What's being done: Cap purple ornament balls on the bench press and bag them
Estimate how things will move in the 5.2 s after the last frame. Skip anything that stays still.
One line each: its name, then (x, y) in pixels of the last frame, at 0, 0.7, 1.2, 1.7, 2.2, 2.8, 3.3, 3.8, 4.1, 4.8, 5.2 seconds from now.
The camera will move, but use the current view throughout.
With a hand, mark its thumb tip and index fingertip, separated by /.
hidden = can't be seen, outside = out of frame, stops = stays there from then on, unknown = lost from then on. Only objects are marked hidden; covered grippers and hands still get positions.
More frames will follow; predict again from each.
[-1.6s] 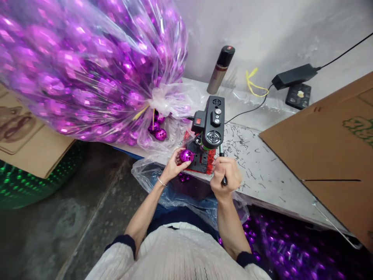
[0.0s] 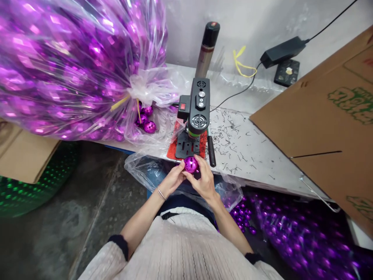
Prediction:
black press lever handle: (212, 152) (212, 152) (212, 152) (212, 152) (212, 152) (212, 152) (212, 152) (205, 160) (205, 160) (213, 155) (207, 157)
purple ornament ball: (191, 164) (215, 183) (258, 233) hidden hidden hidden hidden hidden hidden hidden hidden
purple ornament ball: (150, 127) (150, 127) (150, 127) (156, 125) (177, 143) (186, 142) (189, 142) (187, 142) (187, 142) (188, 153) (176, 186)
left hand: (184, 160)/(193, 167) (161, 141)/(159, 138) (148, 128)/(150, 122) (160, 130)/(155, 117) (173, 140)/(174, 136) (193, 148)/(187, 136) (195, 150)/(188, 136) (196, 151)/(188, 136) (196, 151)/(188, 136) (194, 165)/(190, 147) (149, 123)/(150, 117)
right hand: (185, 172)/(195, 155) (210, 185)/(216, 175) (247, 204)/(241, 199) unknown

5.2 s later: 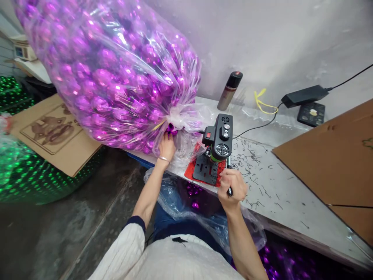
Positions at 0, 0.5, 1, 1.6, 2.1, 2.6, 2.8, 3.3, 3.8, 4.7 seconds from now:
purple ornament ball: (171, 131) (179, 139) (203, 164) (204, 166) (209, 165) (208, 166) (208, 166) (207, 166) (208, 164) hidden
left hand: (174, 141)/(175, 136) (183, 140)/(179, 133) (207, 169)/(201, 157) (208, 173)/(204, 158) (212, 172)/(208, 158) (212, 174)/(207, 158) (212, 174)/(207, 158) (212, 174)/(207, 159) (212, 173)/(207, 157) (190, 143)/(184, 140)
right hand: (225, 176)/(219, 183) (223, 176)/(219, 182) (228, 173)/(223, 180) (227, 175)/(222, 180) (230, 172)/(225, 178) (226, 177)/(221, 182) (223, 180)/(218, 184) (222, 184)/(217, 185) (221, 182)/(216, 185) (224, 177)/(218, 183)

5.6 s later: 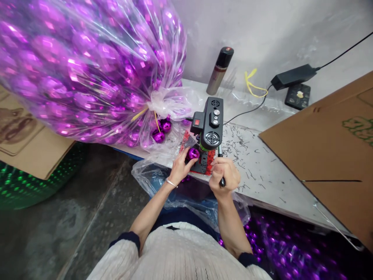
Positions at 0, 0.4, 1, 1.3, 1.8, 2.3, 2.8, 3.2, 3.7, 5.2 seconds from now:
black press lever handle: (221, 173) (221, 173) (220, 174) (216, 176) (214, 175) (219, 175) (217, 174) (217, 175) (222, 173) (214, 175)
purple ornament ball: (193, 154) (196, 154) (198, 154) (198, 154) (198, 154) (198, 156) (182, 195) hidden hidden hidden
purple ornament ball: hidden hidden hidden hidden hidden hidden hidden hidden (187, 154) (197, 154)
left hand: (196, 159)/(191, 147) (200, 162)/(195, 147) (202, 161)/(197, 147) (202, 162)/(197, 148) (203, 162)/(197, 148) (202, 164)/(197, 149) (172, 139)/(172, 131) (173, 130)/(169, 121) (187, 155)/(186, 148) (202, 160)/(196, 148)
right hand: (217, 165)/(211, 172) (216, 166)/(210, 173) (215, 168)/(209, 172) (212, 172)/(206, 174) (212, 174)/(206, 175) (215, 168)/(208, 174) (213, 169)/(207, 174) (214, 168)/(207, 174) (217, 165)/(211, 172) (212, 173)/(206, 175)

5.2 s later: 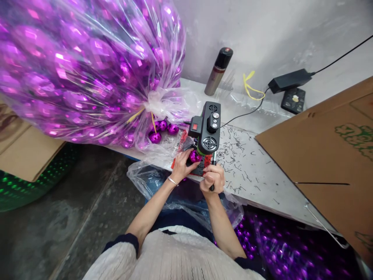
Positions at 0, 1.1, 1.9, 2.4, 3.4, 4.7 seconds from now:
purple ornament ball: (195, 156) (185, 208) hidden hidden hidden hidden
purple ornament ball: (154, 137) (152, 138) (180, 155) (193, 155) (192, 157) (196, 156)
left hand: (199, 162)/(194, 149) (164, 144)/(164, 139) (180, 156)/(179, 150) (198, 162)/(190, 149) (195, 165)/(190, 150) (200, 164)/(195, 149)

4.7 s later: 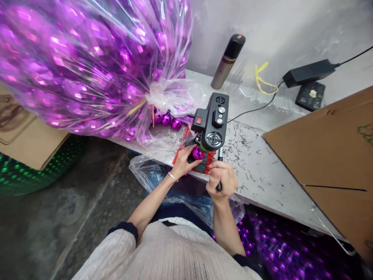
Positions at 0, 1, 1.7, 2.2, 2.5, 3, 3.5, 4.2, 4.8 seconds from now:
black press lever handle: (219, 177) (215, 177) (210, 176) (221, 177) (217, 177) (216, 177) (218, 176) (217, 178) (214, 177)
purple ornament ball: (198, 153) (198, 153) (197, 153) (192, 167) (178, 191) hidden hidden hidden hidden
purple ornament ball: (177, 124) (177, 124) (177, 124) (177, 124) (177, 124) (178, 125) (185, 153) (197, 153) (198, 154)
left hand: (202, 161)/(197, 145) (201, 161)/(196, 145) (201, 161)/(197, 146) (194, 175)/(193, 162) (187, 171)/(185, 154) (180, 132)/(182, 119) (184, 151)/(185, 146) (202, 160)/(197, 145) (202, 161)/(196, 146)
right hand: (214, 170)/(208, 174) (211, 174)/(204, 174) (208, 174)/(203, 175) (216, 169)/(209, 174) (213, 170)/(206, 175) (213, 170)/(206, 175) (213, 170)/(207, 175) (212, 171)/(206, 174) (211, 174)/(204, 174)

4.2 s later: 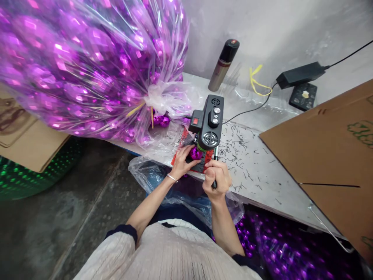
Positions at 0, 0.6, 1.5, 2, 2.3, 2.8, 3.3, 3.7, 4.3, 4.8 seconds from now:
purple ornament ball: (195, 153) (196, 154) (194, 156) (178, 205) hidden hidden hidden hidden hidden hidden
purple ornament ball: (164, 121) (164, 121) (164, 121) (164, 121) (166, 118) (171, 122) (181, 147) (188, 153) (193, 151) (191, 150)
left hand: (200, 160)/(195, 146) (200, 161)/(195, 146) (200, 160)/(195, 146) (175, 140)/(173, 131) (168, 118)/(163, 118) (176, 121)/(170, 115) (179, 146)/(179, 140) (192, 158)/(187, 146) (198, 157)/(193, 143) (193, 157)/(189, 142)

